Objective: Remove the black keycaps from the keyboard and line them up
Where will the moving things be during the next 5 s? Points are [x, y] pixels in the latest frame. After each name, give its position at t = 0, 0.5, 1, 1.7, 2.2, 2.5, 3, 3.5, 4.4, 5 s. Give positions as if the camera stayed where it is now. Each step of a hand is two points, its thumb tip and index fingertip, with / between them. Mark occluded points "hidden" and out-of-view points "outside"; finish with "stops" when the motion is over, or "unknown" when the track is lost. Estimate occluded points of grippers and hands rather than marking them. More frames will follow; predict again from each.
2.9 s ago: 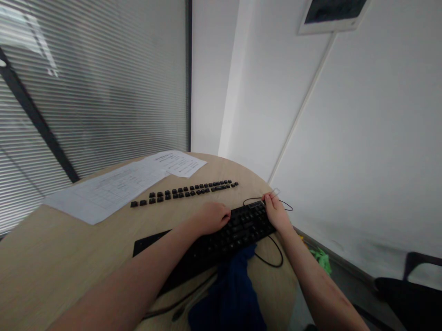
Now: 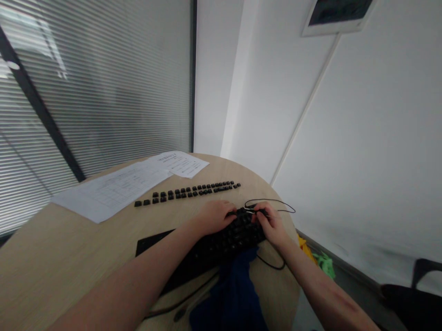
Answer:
wire keycap puller: [254, 211] [245, 215] [244, 215] [244, 213] [257, 207] [254, 209] [250, 218] [250, 219] [251, 219] [253, 215]
left hand: [234, 218]/[234, 216] [235, 214]/[233, 214] [233, 211]/[230, 213] [231, 209]/[228, 212] [231, 209]/[230, 212] [233, 211]/[230, 214] [234, 217]/[232, 217] stops
right hand: [258, 213]/[254, 212] [252, 222]/[243, 222] [248, 225]/[240, 224] [250, 220]/[242, 218] [260, 210]/[251, 210] [254, 213]/[246, 211] [245, 220]/[243, 219] [245, 219]/[244, 218] [246, 219]/[244, 220] [249, 215]/[246, 212]

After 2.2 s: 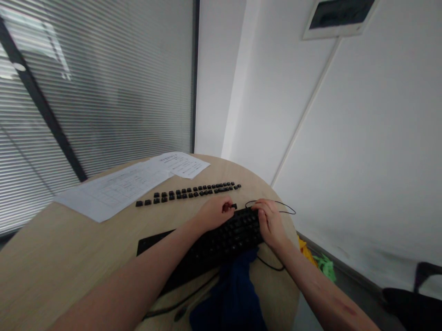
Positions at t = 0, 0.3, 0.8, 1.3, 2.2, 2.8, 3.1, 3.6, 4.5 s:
wire keycap puller: [257, 208] [254, 210] [250, 219] [250, 220] [251, 220] [254, 216] [251, 219] [250, 221] hidden
black keycap: [234, 206] [235, 208] hidden hidden hidden hidden hidden hidden [250, 189]
left hand: [232, 210]/[230, 212] [233, 212]/[231, 214] [234, 218]/[233, 218] [233, 220]/[232, 221] [233, 222]/[233, 221] [234, 221]/[232, 222] [236, 222]/[235, 222] [235, 217]/[235, 222] [230, 221]/[230, 224]
right hand: [260, 211]/[252, 211] [254, 214]/[247, 212] [246, 220]/[243, 220] [246, 220]/[244, 218] [246, 220]/[244, 221] [249, 216]/[246, 212] [246, 220]/[242, 215] [244, 223]/[242, 218] [251, 192]/[251, 190]

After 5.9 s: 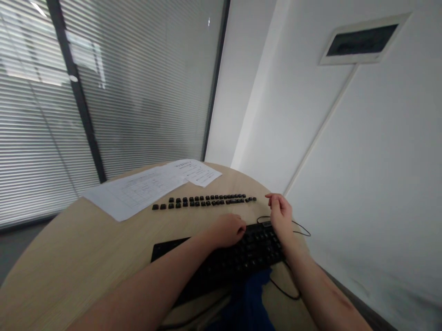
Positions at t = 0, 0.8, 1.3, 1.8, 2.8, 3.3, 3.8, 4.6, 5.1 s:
wire keycap puller: [271, 204] [283, 205] [281, 197] [283, 203] [289, 215] [287, 215] [288, 216] [290, 214] [284, 214]
right hand: [275, 197]/[267, 199] [294, 196]/[277, 197] [277, 194]/[276, 193] unknown

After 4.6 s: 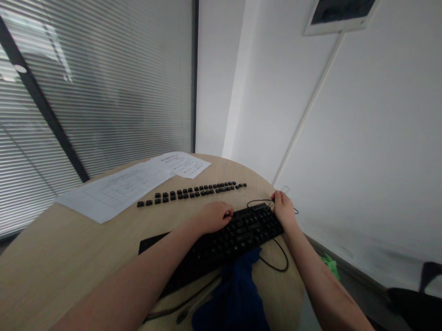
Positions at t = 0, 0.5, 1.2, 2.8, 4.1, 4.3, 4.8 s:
right hand: [277, 192]/[271, 199] [268, 194]/[266, 202] [266, 196]/[262, 201] [279, 196]/[273, 202] [264, 198]/[264, 203] [269, 198]/[266, 205] [274, 196]/[271, 205]

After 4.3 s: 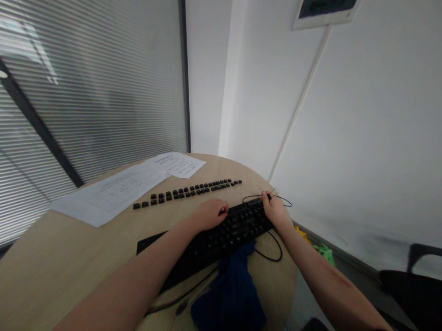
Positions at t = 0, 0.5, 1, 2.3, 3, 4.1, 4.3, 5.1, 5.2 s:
wire keycap puller: [269, 197] [274, 195] [274, 195] [251, 193] [241, 201] stops
left hand: [225, 215]/[226, 216] [225, 216]/[226, 216] [227, 212]/[229, 209] [222, 196]/[223, 192] [228, 200]/[228, 196] [226, 199]/[227, 197] [226, 200]/[227, 198] [226, 203]/[230, 200] [226, 203]/[231, 200]
right hand: [262, 193]/[261, 200] [267, 191]/[265, 200] [266, 190]/[264, 199] [255, 185]/[243, 195] [232, 200]/[229, 196] stops

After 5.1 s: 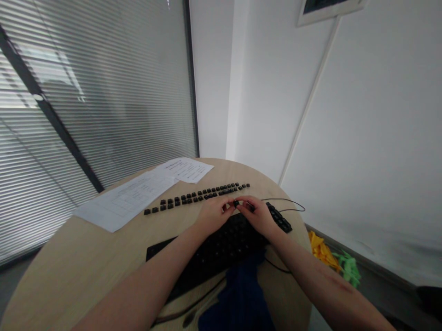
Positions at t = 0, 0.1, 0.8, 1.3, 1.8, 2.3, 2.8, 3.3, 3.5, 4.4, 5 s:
wire keycap puller: [249, 207] [249, 206] [250, 206] [249, 207] [249, 207] [250, 206] [250, 207] [248, 208] [259, 194] hidden hidden
black keycap: [235, 202] [236, 202] [237, 202] [235, 203] [235, 203] [237, 203] [236, 203] [237, 203] [247, 191] [253, 184] [252, 184]
left hand: [233, 208]/[237, 205] [233, 208]/[238, 205] [234, 209]/[237, 206] [234, 210]/[236, 209] [233, 210]/[237, 207] [233, 208]/[235, 210] [233, 208]/[233, 210] [233, 210]/[235, 209] [235, 214]/[239, 212] [235, 221]/[236, 224] [236, 220]/[236, 223]
right hand: [239, 207]/[235, 202] [239, 207]/[235, 201] [239, 206]/[236, 201] [238, 207]/[234, 202] [238, 208]/[234, 203] [238, 208]/[238, 204] [238, 208]/[236, 202] [240, 207]/[237, 201] [249, 196]/[247, 192] [256, 187]/[253, 185] [255, 187]/[252, 184]

